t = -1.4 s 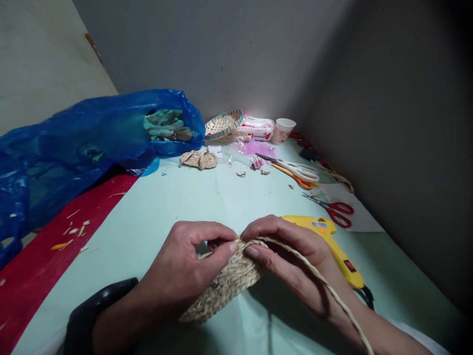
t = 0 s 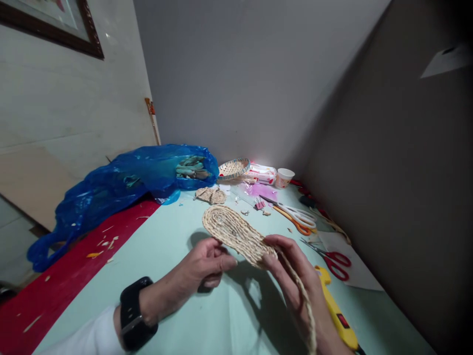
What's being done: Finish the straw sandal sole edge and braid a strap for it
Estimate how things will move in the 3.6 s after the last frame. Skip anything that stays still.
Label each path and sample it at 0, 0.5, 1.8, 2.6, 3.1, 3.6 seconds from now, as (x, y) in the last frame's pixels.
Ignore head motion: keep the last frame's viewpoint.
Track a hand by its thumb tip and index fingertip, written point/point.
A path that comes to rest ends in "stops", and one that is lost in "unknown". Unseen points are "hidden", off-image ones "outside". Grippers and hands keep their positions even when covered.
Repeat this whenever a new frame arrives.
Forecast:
woven straw sandal sole with braided tail: (236, 235) (224, 239) (183, 204) (246, 211) (239, 275) (243, 289)
left hand: (239, 259)/(237, 253) (221, 238)/(231, 231) (185, 214)/(190, 199) (249, 226)/(247, 207) (246, 246)/(244, 233) (254, 268)/(260, 261)
right hand: (266, 257)/(267, 248) (259, 277)/(245, 252) (188, 342)/(185, 292) (266, 245)/(263, 244) (264, 282)/(262, 282) (280, 258)/(274, 259)

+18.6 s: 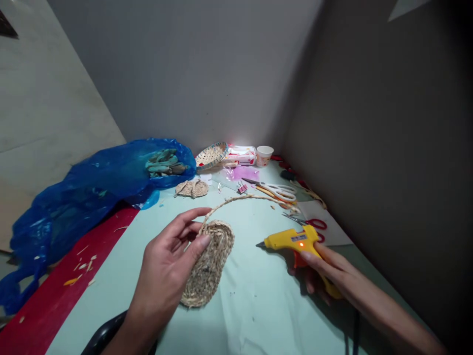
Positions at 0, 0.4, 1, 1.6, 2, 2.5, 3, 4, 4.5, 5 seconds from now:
woven straw sandal sole with braided tail: (208, 263) (213, 267) (219, 258) (221, 262) (220, 264) (220, 271) (229, 284) (226, 290) (229, 295) (235, 298)
left hand: (212, 231)/(209, 213) (217, 246)/(222, 227) (221, 247)/(229, 228) (223, 245)/(225, 230) (225, 239)/(219, 227) (218, 236)/(215, 220) (220, 235)/(221, 223) (216, 232)/(213, 235) (220, 232)/(218, 234) (232, 240)/(232, 241)
right hand: (297, 252)/(300, 270) (320, 254)/(317, 250) (263, 245)/(250, 235) (263, 253)/(249, 242) (258, 254)/(243, 238) (250, 248)/(233, 227) (240, 245)/(220, 230) (229, 253)/(213, 241) (241, 250)/(231, 230) (262, 237)/(258, 231)

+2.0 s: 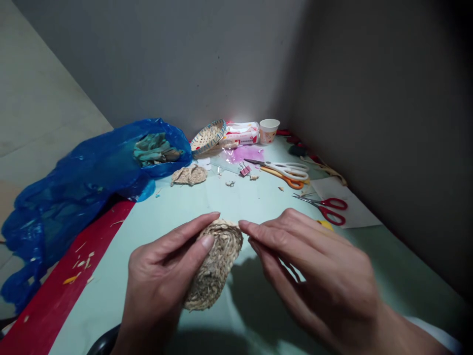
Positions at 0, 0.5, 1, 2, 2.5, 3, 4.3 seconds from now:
woven straw sandal sole with braided tail: (213, 264) (214, 271) (227, 285) (226, 290) (228, 299) (233, 309) (242, 339)
left hand: (220, 231)/(213, 216) (211, 228)/(208, 208) (215, 227)/(216, 212) (210, 223)/(208, 225) (214, 223)/(214, 224) (230, 232)/(231, 232) (253, 251)/(255, 232)
right hand: (263, 248)/(242, 230) (252, 241)/(228, 216) (240, 236)/(214, 221) (228, 245)/(208, 233) (241, 243)/(228, 219) (267, 228)/(260, 220) (244, 218)/(235, 219)

